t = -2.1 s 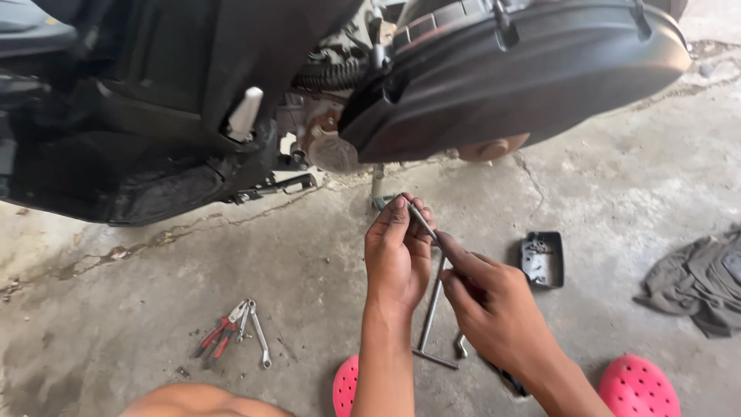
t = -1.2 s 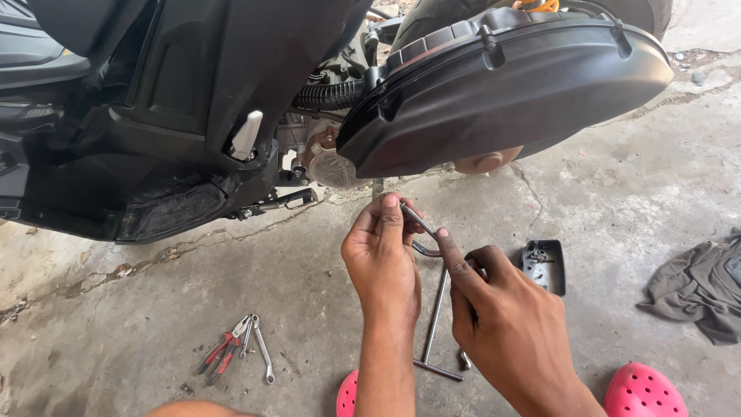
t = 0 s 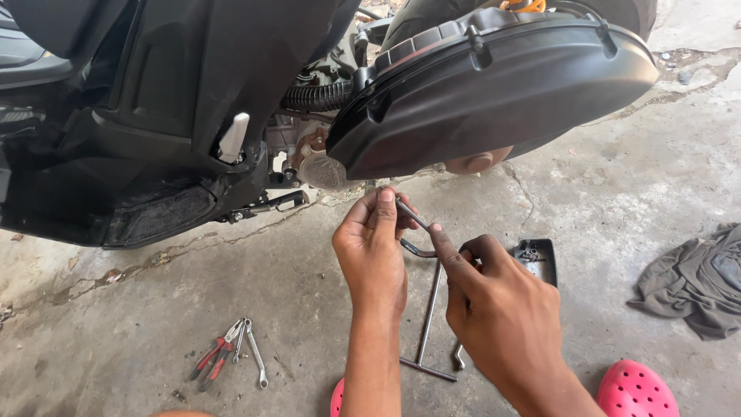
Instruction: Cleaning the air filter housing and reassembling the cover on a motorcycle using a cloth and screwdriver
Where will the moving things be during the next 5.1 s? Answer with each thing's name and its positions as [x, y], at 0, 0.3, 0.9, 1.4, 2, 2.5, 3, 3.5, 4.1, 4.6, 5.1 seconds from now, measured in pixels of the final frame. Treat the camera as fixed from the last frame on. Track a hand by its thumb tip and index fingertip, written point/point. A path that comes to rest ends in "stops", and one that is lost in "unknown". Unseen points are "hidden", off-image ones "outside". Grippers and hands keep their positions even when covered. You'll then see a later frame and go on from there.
red-handled screwdriver: [439, 239] [425, 194] [421, 199] [420, 193] [406, 176] [409, 173] [407, 174] [399, 173] [391, 167] stops
small dark screw: [396, 199] [394, 139] [403, 127] [401, 119] [387, 99] [386, 97] [384, 103] [377, 106] [375, 108] [381, 104] [381, 101]
left hand: [390, 194]/[402, 195] [397, 146]/[411, 151] [378, 148]/[396, 140] [363, 140]/[383, 173] [370, 141]/[351, 158] [378, 163]/[355, 88] [382, 167]/[359, 88] [390, 165]/[365, 88] [403, 168]/[370, 86] [407, 169]/[379, 98] [403, 167]/[379, 103]
right hand: [463, 271]/[433, 232] [431, 251]/[422, 189] [419, 223]/[424, 172] [419, 220]/[422, 166] [408, 194]/[407, 148] [410, 192]/[409, 145] [408, 193]/[407, 150] [398, 189]/[399, 150] [391, 180]/[394, 147] stops

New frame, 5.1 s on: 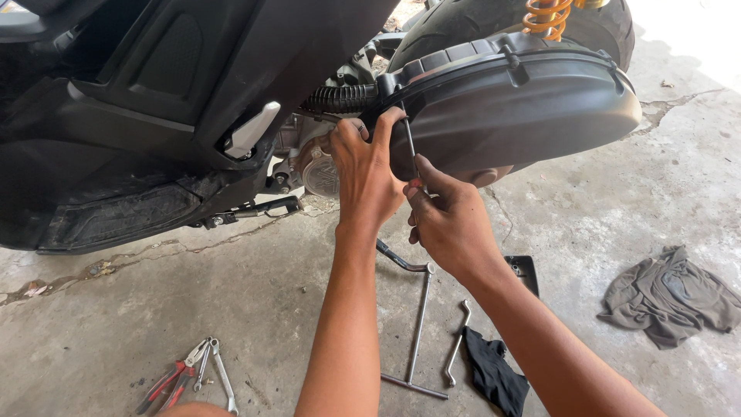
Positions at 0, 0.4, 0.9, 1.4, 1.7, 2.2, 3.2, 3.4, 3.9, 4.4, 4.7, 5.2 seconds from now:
red-handled screwdriver: [416, 177] [415, 177] [413, 170] [420, 163] [415, 167] [419, 163] [421, 154] [418, 160] [413, 158] [430, 143] [418, 147] [425, 158]
left hand: [412, 180]/[400, 113] [407, 184]/[398, 113] [413, 178]/[396, 106] [416, 166]/[390, 93] [414, 177]/[388, 97] [405, 178]/[385, 96] [397, 169]/[387, 89] [394, 176]/[387, 92] [388, 170]/[389, 96] [398, 178]/[390, 94] [402, 171]/[391, 95] [398, 157]/[384, 101]
right hand: [416, 194]/[418, 159] [415, 189]/[416, 155] [415, 175]/[417, 151] [421, 187]/[418, 172] [416, 191]/[424, 183] [415, 190]/[434, 179] [426, 156]/[416, 173] [422, 172]/[433, 184] [421, 160]/[413, 169] [445, 150]/[433, 145] [416, 148]/[413, 164] [442, 158]/[421, 170]

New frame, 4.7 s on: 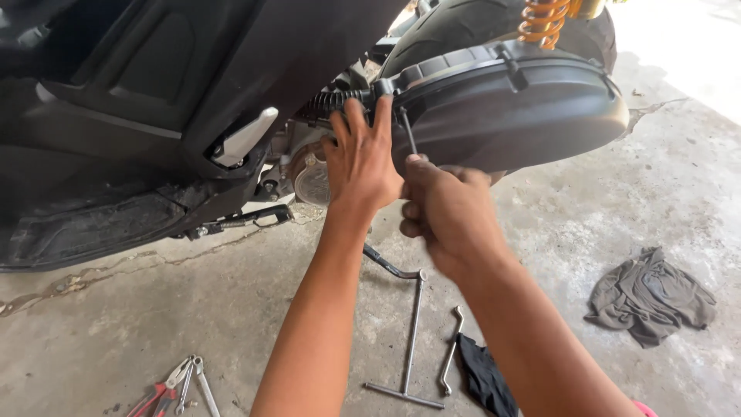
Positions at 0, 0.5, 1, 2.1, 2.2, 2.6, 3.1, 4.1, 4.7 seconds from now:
red-handled screwdriver: [415, 156] [422, 168] [494, 233] [550, 247] [549, 247] [549, 246] [567, 239] [626, 181] [624, 185]
small dark screw: hidden hidden [455, 133] [551, 134] [552, 135] [549, 141] [550, 132] [594, 108] hidden
left hand: [394, 179]/[382, 102] [392, 167]/[377, 110] [451, 141]/[459, 121] [536, 123]/[555, 119] [537, 121]/[554, 119] [544, 125]/[549, 122] [547, 134]/[560, 136] [598, 111]/[592, 121] [619, 126]/[616, 125]
right hand: [413, 158]/[410, 174] [439, 168]/[418, 180] [511, 238]/[478, 258] [574, 256]/[525, 268] [573, 255]/[523, 267] [565, 258]/[528, 272] [577, 254]/[553, 264] [634, 187]/[609, 197] [631, 192]/[607, 200]

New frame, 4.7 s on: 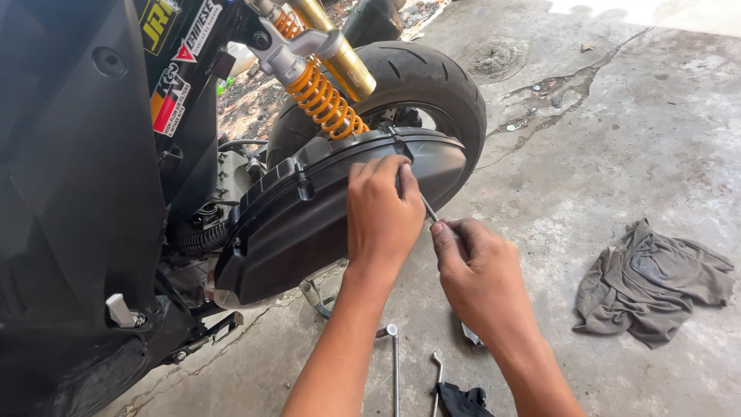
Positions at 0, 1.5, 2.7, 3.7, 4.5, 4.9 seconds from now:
red-handled screwdriver: [438, 221] [473, 307] [332, 378] [306, 393] [310, 392] [317, 379]
small dark screw: hidden [451, 280] [285, 349] [263, 352] [264, 360] [267, 354]
left hand: [405, 169]/[408, 165] [449, 287]/[448, 282] [293, 349]/[296, 350] [258, 359]/[263, 349] [258, 362]/[265, 356] [266, 354]/[273, 350]
right hand: [437, 231]/[435, 237] [472, 310]/[470, 322] [333, 393]/[345, 395] [301, 409]/[313, 387] [307, 410]/[316, 385] [320, 396]/[325, 370]

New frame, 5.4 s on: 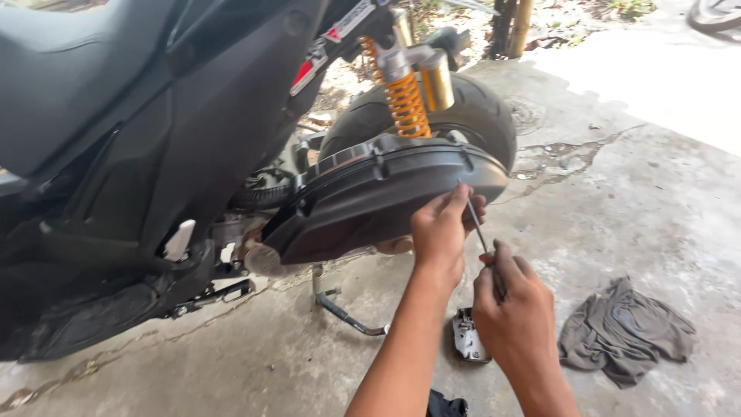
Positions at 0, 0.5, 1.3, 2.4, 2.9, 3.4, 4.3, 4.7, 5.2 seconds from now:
red-handled screwdriver: [486, 253] [509, 231] [501, 213] [495, 207] [495, 204] [496, 204] [487, 207] stops
small dark screw: [464, 188] [484, 168] [482, 165] [478, 158] [478, 158] [476, 153] [465, 160] stops
left hand: [461, 193]/[471, 194] [489, 179]/[485, 177] [488, 195]/[476, 171] [477, 200]/[468, 169] [472, 206]/[462, 154] [456, 219]/[443, 150] [450, 219]/[437, 150] [449, 224]/[438, 150] [451, 226]/[437, 155]
right hand: [487, 278]/[489, 252] [511, 252]/[517, 227] [501, 226]/[504, 208] [496, 220]/[500, 202] [494, 217]/[502, 198] [494, 227]/[501, 206] [486, 227]/[496, 216] [496, 226]/[491, 230] [496, 219]/[492, 225]

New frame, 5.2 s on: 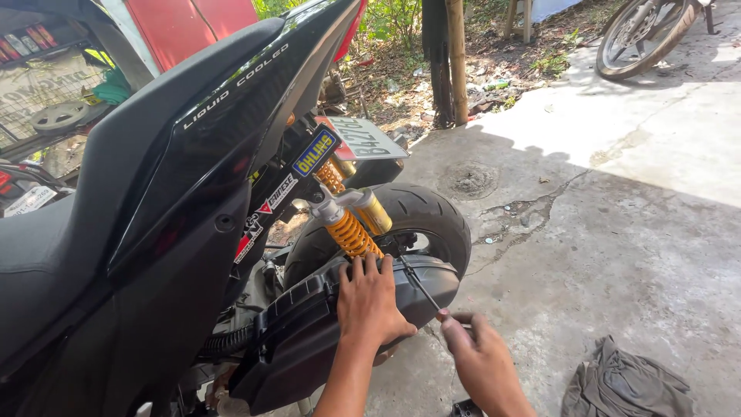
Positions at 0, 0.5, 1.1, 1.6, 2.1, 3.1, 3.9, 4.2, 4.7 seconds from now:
right hand: [449, 324]/[449, 325] [445, 317]/[441, 327] [443, 343]/[451, 337] [452, 330]/[445, 326] [452, 330]/[440, 332] [435, 333]/[440, 337] [446, 324]/[444, 326] [445, 331]/[449, 331] [451, 320]/[446, 323]

